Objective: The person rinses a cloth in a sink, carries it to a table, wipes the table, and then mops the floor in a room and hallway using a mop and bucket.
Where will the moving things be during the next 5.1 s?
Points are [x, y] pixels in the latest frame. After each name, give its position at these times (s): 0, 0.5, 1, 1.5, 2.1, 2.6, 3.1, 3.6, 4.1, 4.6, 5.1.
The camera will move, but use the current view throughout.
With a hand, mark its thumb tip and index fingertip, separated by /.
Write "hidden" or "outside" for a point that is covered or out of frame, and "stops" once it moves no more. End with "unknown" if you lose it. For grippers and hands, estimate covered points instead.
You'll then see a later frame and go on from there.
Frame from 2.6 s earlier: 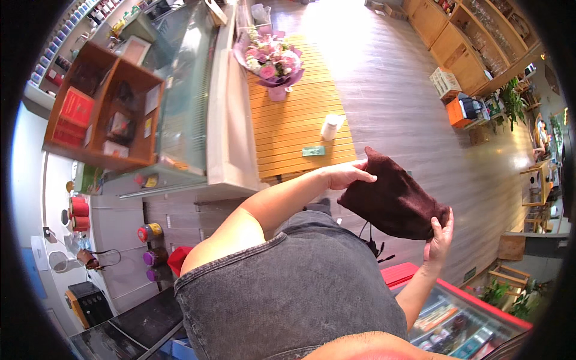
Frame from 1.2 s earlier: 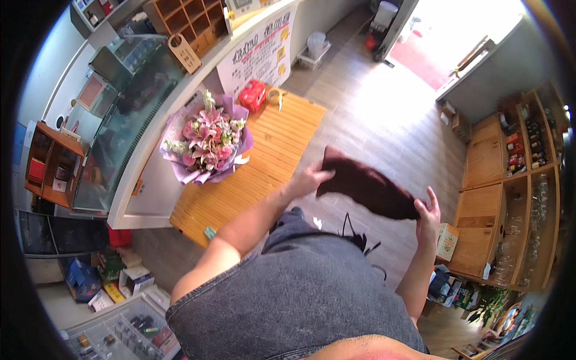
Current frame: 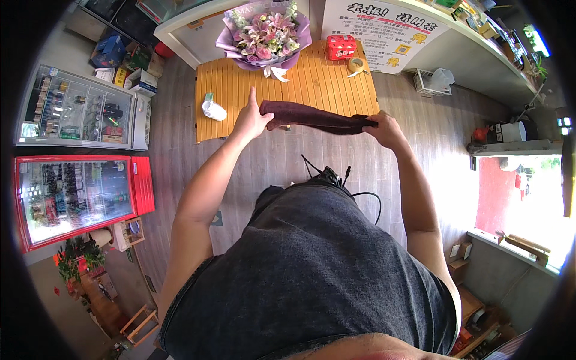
dark maroon cloth: [317, 118] [277, 150] [288, 127] [325, 105] hidden hidden hidden hidden hidden hidden hidden
left hand: [271, 116]/[255, 96] [248, 110]/[255, 117] [237, 141]/[244, 135] [246, 282]/[249, 283] [280, 263]/[283, 261] [255, 286]/[258, 283] [240, 272]/[243, 269] [239, 286]/[241, 285] [213, 323]/[215, 321] [170, 327]/[173, 326] [108, 315]/[107, 314]
right hand: [367, 132]/[368, 119] [317, 121]/[298, 127] [297, 116]/[296, 108] [335, 98]/[336, 95] [295, 114]/[294, 113] [205, 151]/[206, 150] [151, 188]/[153, 187] [140, 228]/[143, 227] [144, 231]/[143, 231] [120, 273]/[121, 271] [98, 304]/[96, 302]

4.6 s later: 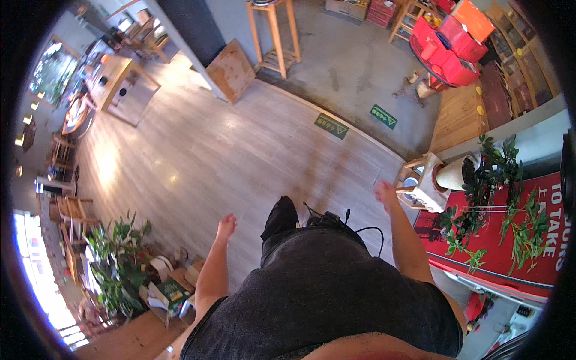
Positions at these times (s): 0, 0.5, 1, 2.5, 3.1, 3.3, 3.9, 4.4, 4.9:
left hand: [233, 217]/[233, 215] [306, 41]/[309, 36] outside outside outside outside outside outside outside
right hand: [376, 185]/[375, 181] [354, 47]/[357, 39] outside outside outside outside outside outside unknown

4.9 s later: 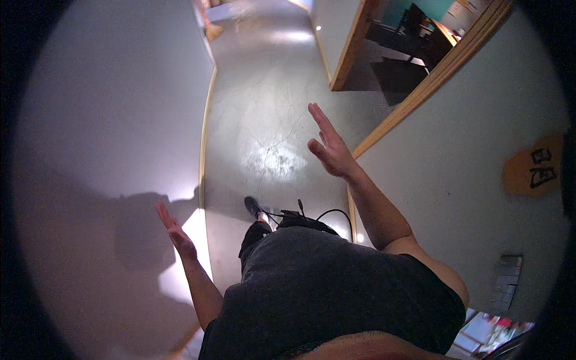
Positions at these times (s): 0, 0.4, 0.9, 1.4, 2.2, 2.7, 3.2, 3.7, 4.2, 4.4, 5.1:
left hand: [172, 233]/[163, 204] [193, 55]/[199, 44] [211, 23]/[209, 22] outside outside outside outside outside outside outside outside

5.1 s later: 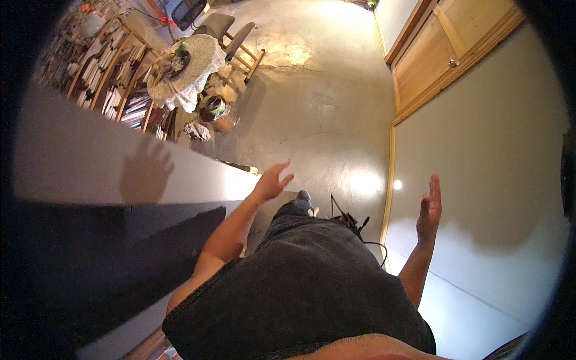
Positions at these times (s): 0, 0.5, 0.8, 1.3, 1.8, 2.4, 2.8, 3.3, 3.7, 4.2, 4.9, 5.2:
left hand: [292, 175]/[289, 160] [271, 96]/[266, 90] [258, 52]/[249, 53] outside unknown
right hand: [425, 195]/[435, 171] [413, 45]/[415, 45] outside outside outside outside outside outside outside outside outside outside

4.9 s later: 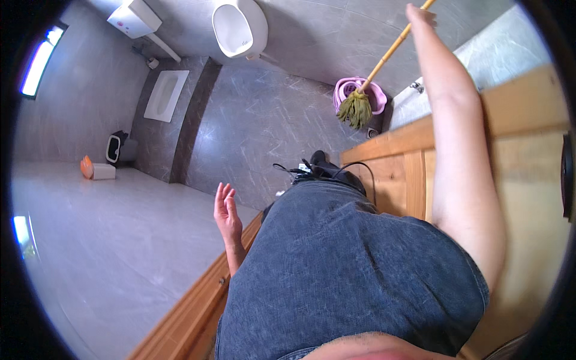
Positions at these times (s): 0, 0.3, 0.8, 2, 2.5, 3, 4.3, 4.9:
bamboo-handled mop with green head: [383, 61] [394, 56] [406, 91] [294, 348] outside outside [431, 359] outside
left hand: [229, 196]/[221, 183] [224, 103]/[222, 94] [288, 31]/[295, 30] [339, 161]/[347, 159] [328, 324]/[344, 336] [344, 350]/[344, 350] [441, 323]/[441, 322] [453, 337]/[454, 335]
right hand: [408, 4]/[437, 17] [434, 7]/[442, 16] [441, 28]/[431, 36] outside outside outside outside outside

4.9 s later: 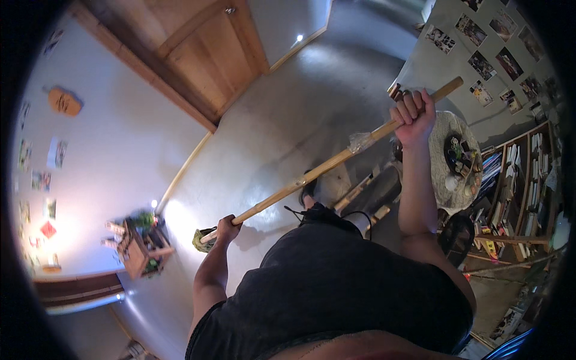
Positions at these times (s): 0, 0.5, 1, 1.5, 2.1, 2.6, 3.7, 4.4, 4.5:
bamboo-handled mop with green head: [306, 178] [340, 50] [364, 2] outside outside outside [504, 59] [532, 105] [536, 116]
left hand: [242, 222]/[237, 223] [279, 85]/[274, 85] [338, 24]/[338, 24] [386, 4]/[387, 8] [424, 8]/[424, 7] [456, 21]/[455, 19] [501, 86]/[501, 85] [526, 126]/[526, 126] [530, 137]/[530, 136]
right hand: [426, 91]/[422, 109] [438, 17]/[436, 24] outside outside outside outside [505, 27]/[505, 28] [538, 79]/[537, 81] [544, 93]/[543, 94]

